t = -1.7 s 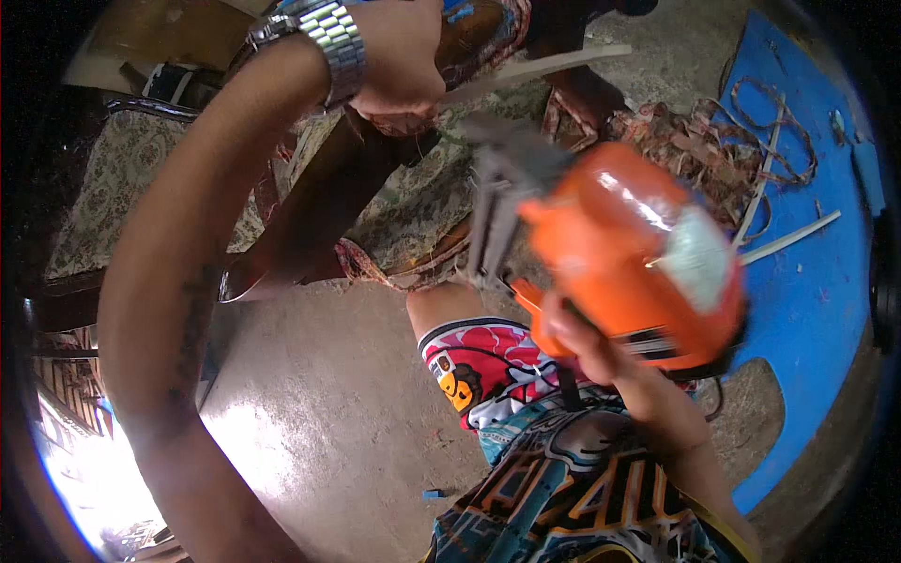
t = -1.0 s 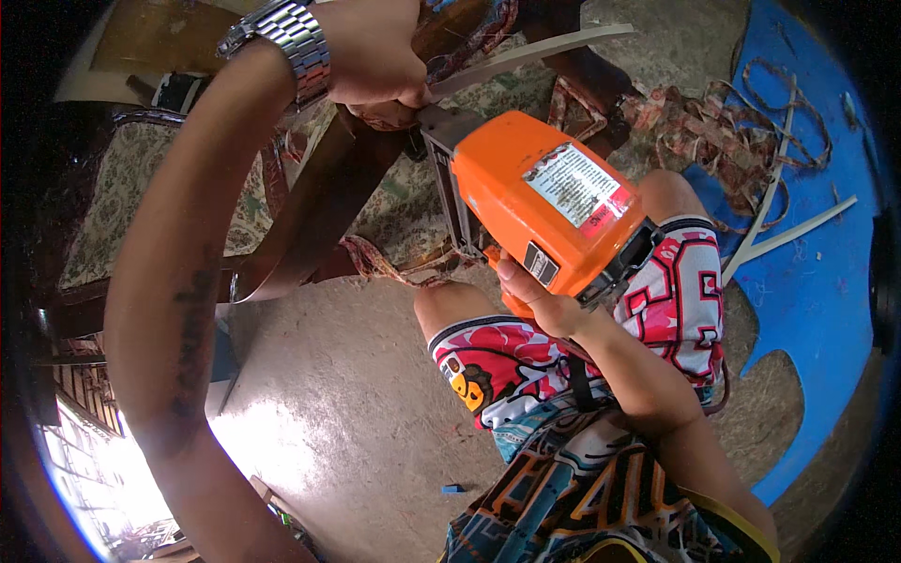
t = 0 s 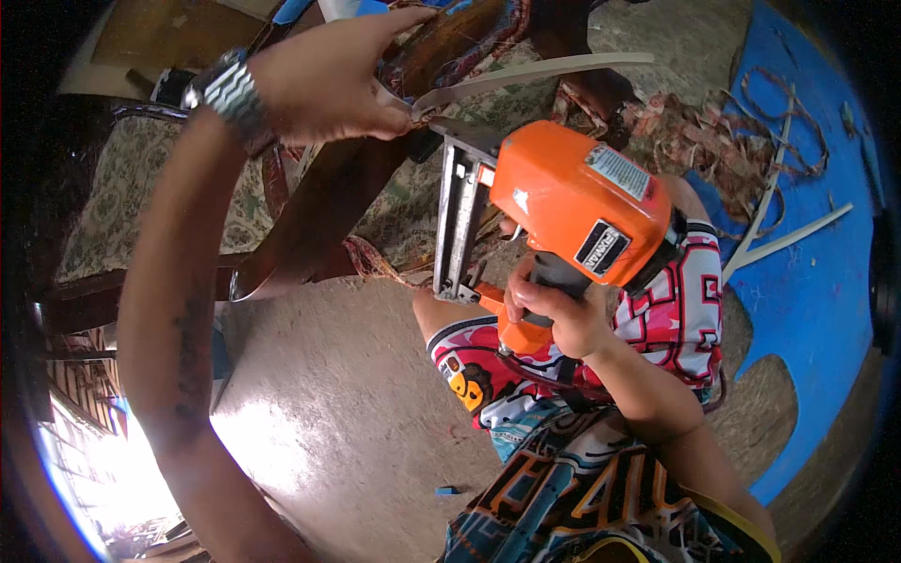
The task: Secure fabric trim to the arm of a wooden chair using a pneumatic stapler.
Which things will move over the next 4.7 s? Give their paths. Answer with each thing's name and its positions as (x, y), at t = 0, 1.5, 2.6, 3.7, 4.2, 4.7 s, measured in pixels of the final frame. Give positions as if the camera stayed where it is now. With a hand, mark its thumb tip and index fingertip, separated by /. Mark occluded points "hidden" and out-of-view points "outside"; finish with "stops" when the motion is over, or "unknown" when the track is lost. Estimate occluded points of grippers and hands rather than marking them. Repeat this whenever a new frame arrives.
orange pneumatic stapler: (556, 211) (586, 203) (721, 223) (507, 237) (534, 242) (514, 223)
long beige trim strip: (486, 82) (492, 79) (506, 74) hidden hidden (461, 56)
left hand: (409, 128)/(442, 50) (366, 68)/(391, 44) (452, 90)/(478, 58) (442, 72)/(429, 68) (443, 70)/(441, 57) (485, 74)/outside
right hand: (519, 283)/(512, 262) (561, 284)/(548, 271) (698, 296)/(688, 265) (530, 260)/(522, 206) (540, 273)/(536, 201) (518, 271)/(520, 186)

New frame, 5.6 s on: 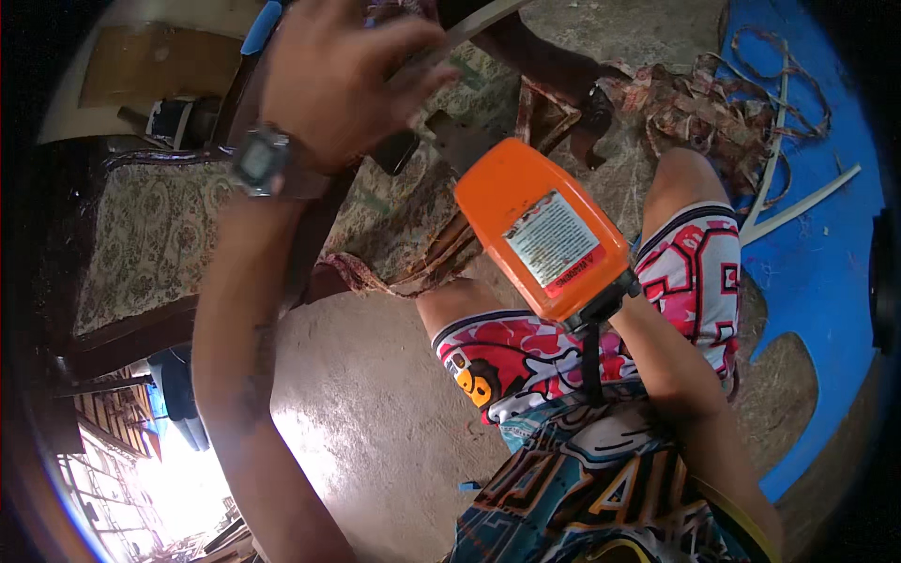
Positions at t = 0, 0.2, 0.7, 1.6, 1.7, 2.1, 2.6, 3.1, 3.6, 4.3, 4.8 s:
orange pneumatic stapler: (535, 222) (550, 211) (537, 214) (473, 211) (483, 224) (489, 220) (503, 207) (518, 187) (489, 195) (518, 174) (570, 150)
long beige trim strip: (439, 48) (421, 57) (427, 24) (415, 28) (418, 25) (420, 28) (429, 35) (415, 55) (427, 46) stops
left hand: (432, 60)/(427, 5) (427, 42)/(416, 32) (401, 41)/(401, 24) (391, 34)/(387, 16) (387, 36)/(382, 6) (402, 35)/outside (422, 43)/outside (410, 30)/outside (413, 52)/outside stops
right hand: (523, 294)/(522, 232) (541, 280)/(542, 223) (540, 285)/(543, 208) (511, 245)/(504, 159) (518, 252)/(506, 168) (519, 242)/(515, 160) (527, 263)/(522, 153) (540, 254)/(521, 198) (520, 261)/(504, 176) (528, 256)/(515, 186) (556, 242)/(554, 193)

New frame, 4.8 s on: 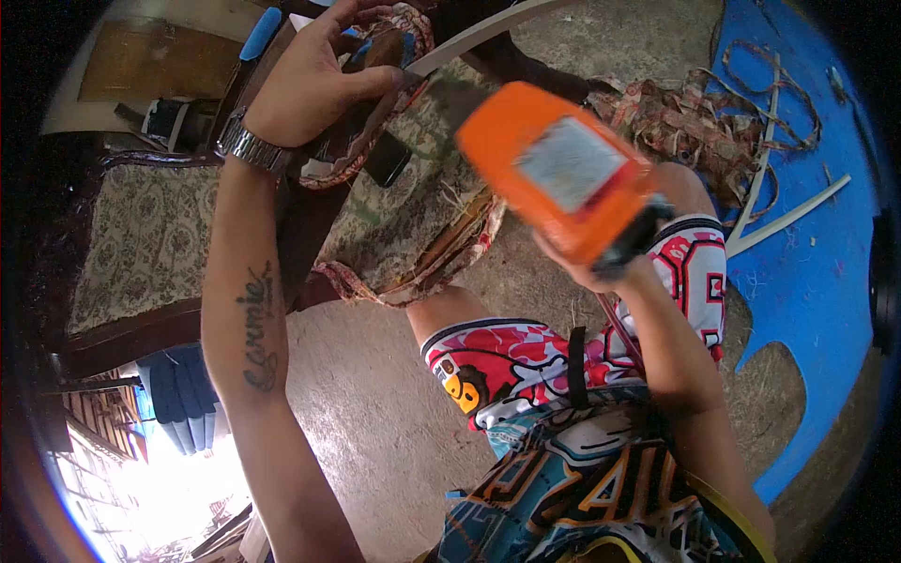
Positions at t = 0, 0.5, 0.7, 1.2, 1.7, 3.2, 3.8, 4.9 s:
orange pneumatic stapler: (556, 169) (815, 242) (789, 249) (585, 260) (518, 235) (502, 205) (562, 203) (513, 209)
long beige trim strip: (427, 63) (494, 39) (457, 18) (453, 59) (432, 56) (427, 63) (475, 38) (415, 27)
left hand: (404, 75)/(402, 3) (485, 55)/(475, 27) (460, 38)/(445, 25) (411, 69)/(424, 49) (403, 70)/(397, 61) (386, 78)/(368, 36) (439, 56)/(443, 25) (415, 45)/(399, 34)
right hand: (541, 257)/(541, 211) (781, 272)/(780, 269) (748, 268)/(750, 256) (627, 273)/(607, 202) (591, 248)/(546, 169) (547, 242)/(528, 153) (596, 235)/(589, 151) (575, 234)/(551, 148)

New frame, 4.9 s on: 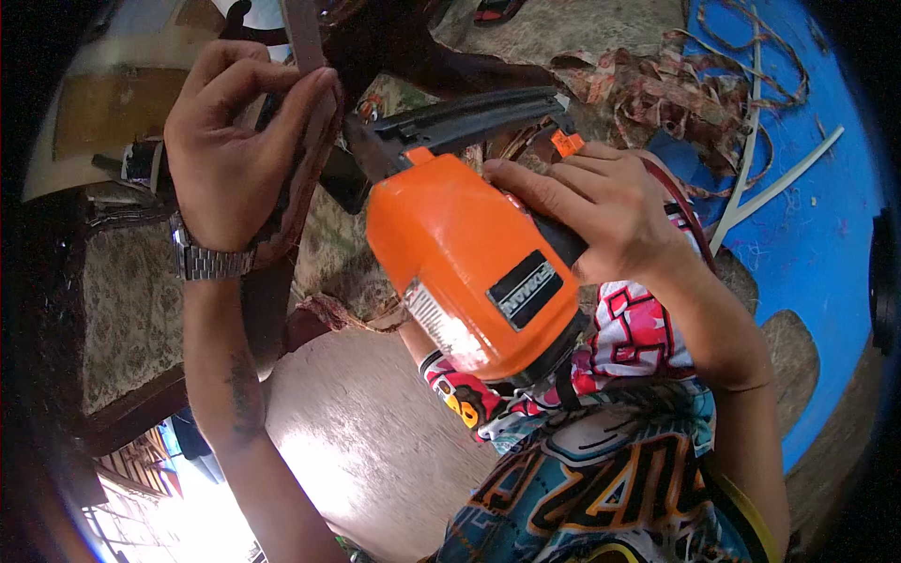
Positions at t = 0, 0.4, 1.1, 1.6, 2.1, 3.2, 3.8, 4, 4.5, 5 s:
orange pneumatic stapler: (467, 242) (449, 238) (470, 255) (447, 249) (461, 239) (504, 237) (511, 225) (485, 202) (506, 177) (600, 192)
long beige trim strip: (311, 63) (299, 66) (289, 77) (293, 73) (294, 75) (279, 61) (283, 54) (288, 51) (302, 43) (305, 58)
left hand: (316, 84)/(296, 76) (305, 88)/(274, 97) (299, 97)/(269, 109) (306, 99)/(275, 107) (307, 97)/(276, 105) (289, 79)/(269, 85) (287, 68)/(276, 79) (293, 60)/(282, 68) (304, 42)/(295, 53) (284, 38)/(278, 74)
right hand: (546, 252)/(497, 170) (527, 230)/(489, 156) (543, 240)/(504, 176) (539, 257)/(488, 160) (535, 229)/(505, 167) (579, 254)/(538, 166) (601, 237)/(532, 130) (584, 209)/(501, 98) (582, 173)/(525, 65) (647, 217)/(604, 116)

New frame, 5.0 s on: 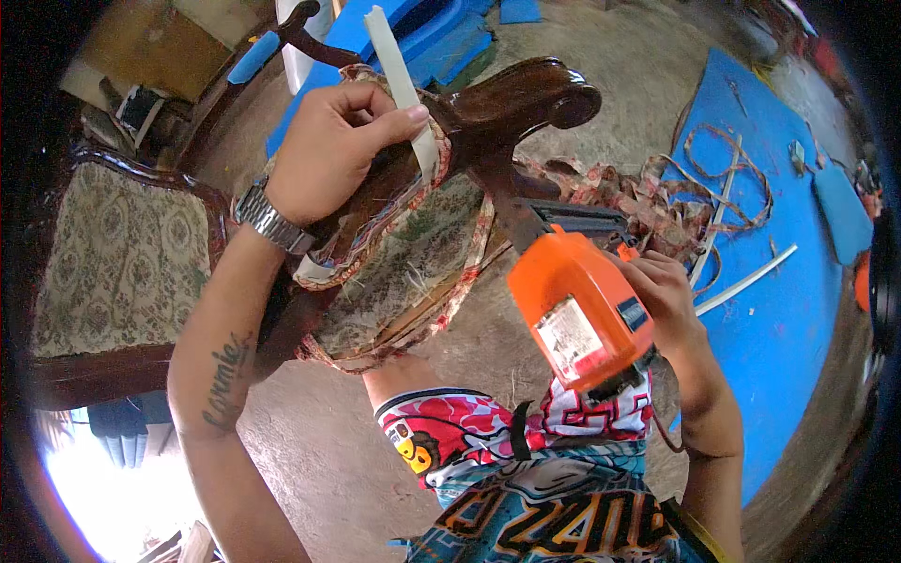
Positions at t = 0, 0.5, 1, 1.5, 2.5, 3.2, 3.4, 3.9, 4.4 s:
orange pneumatic stapler: (577, 296) (569, 270) (583, 230) (605, 225) (625, 187) (528, 117) (524, 113) (526, 127) (556, 73)
long beige trim strip: (424, 141) (426, 135) (432, 136) (436, 134) (456, 160) (469, 155) stops
left hand: (420, 118)/(392, 138) (429, 119)/(400, 136) (440, 117)/(409, 134) (433, 119)/(408, 131) (454, 155)/(450, 166) (470, 161)/(470, 170) (471, 155)/(473, 166) (358, 172)/(372, 176) (456, 143)/(459, 164)
right hand: (602, 314)/(595, 252) (612, 278)/(587, 198) (633, 253)/(599, 163) (675, 274)/(635, 167) (679, 228)/(623, 161) (557, 88)/(515, 93) (548, 82)/(513, 90) (552, 95)/(521, 102) (603, 46)/(532, 49)

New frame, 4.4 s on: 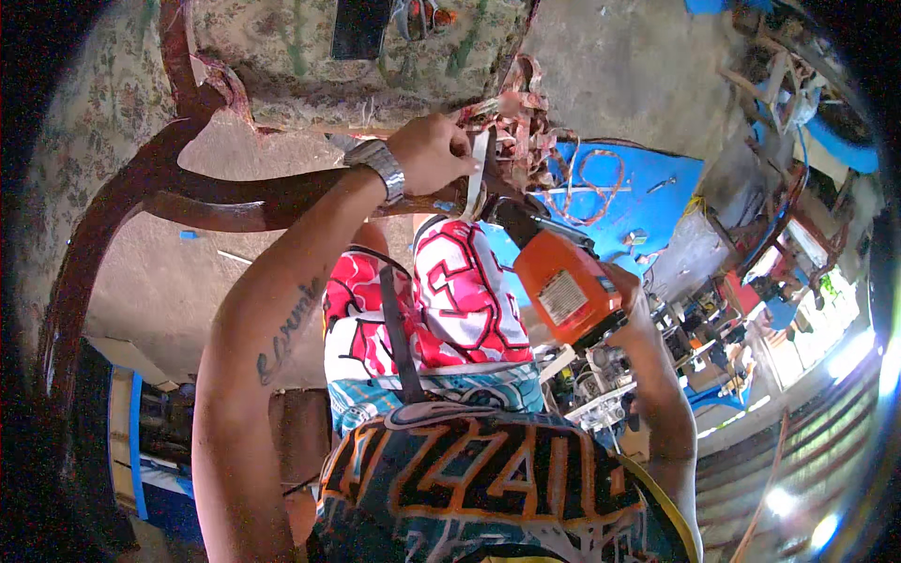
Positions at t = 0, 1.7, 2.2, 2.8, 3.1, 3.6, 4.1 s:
orange pneumatic stapler: (563, 281) (501, 155) (488, 156) (541, 122) (522, 135) (532, 142) (530, 176)
long beige trim strip: (476, 175) (423, 200) (420, 211) (404, 215) (402, 213) (407, 214) (411, 219)
left hand: (479, 172)/(459, 165) (413, 187)/(408, 185) (405, 197)/(394, 197) (400, 198)/(371, 198) (395, 191)/(389, 189) (411, 198)/(415, 182) (416, 205)/(416, 189)
right hand: (579, 326)/(589, 257) (551, 203)/(534, 160) (545, 194)/(528, 175) (577, 169)/(574, 160) (552, 182)/(544, 153) (559, 187)/(553, 164) (570, 224)/(542, 174)

